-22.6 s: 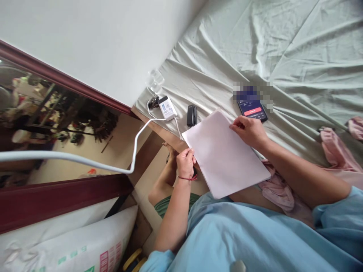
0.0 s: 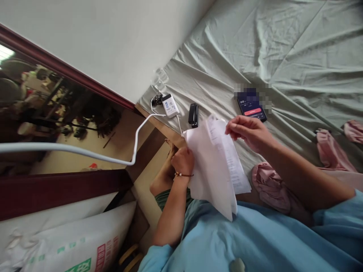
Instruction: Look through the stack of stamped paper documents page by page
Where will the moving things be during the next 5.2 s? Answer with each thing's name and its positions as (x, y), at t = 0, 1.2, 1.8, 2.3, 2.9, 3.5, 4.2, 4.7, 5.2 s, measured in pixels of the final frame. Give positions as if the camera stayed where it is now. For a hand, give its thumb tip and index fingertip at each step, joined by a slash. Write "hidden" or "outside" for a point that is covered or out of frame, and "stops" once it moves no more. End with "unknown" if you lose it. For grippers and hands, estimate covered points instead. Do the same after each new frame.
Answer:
stack of white paper documents: (216, 162) (213, 157) (216, 157) (218, 158) (219, 160) (220, 160) (221, 159) (224, 160) (225, 159)
right hand: (228, 127)/(227, 131) (222, 134)/(218, 134) (223, 130)/(218, 131) (222, 132)/(220, 137) (222, 139)/(222, 141) (222, 137)/(223, 140) (222, 132)/(224, 138) (227, 130)/(230, 136) (230, 130)/(232, 134)

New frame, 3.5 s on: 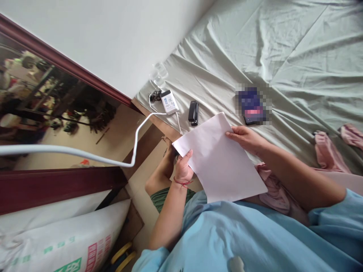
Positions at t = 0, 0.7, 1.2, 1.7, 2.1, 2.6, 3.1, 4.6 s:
stack of white paper documents: (220, 159) (220, 159) (224, 160) (224, 158) (222, 157) (221, 154) (220, 151) (220, 158)
left hand: (192, 149)/(191, 146) (186, 145)/(190, 141) (190, 138)/(189, 140) (190, 132)/(191, 134) (190, 130)/(188, 132) (192, 126)/(191, 127) (187, 127)/(192, 115) (196, 155)/(196, 149)
right hand: (223, 136)/(224, 139) (223, 131)/(224, 137) (227, 130)/(230, 135) (231, 129)/(232, 133) (229, 127)/(232, 131) (230, 125)/(233, 131) (232, 125)/(236, 133) (229, 126)/(226, 137)

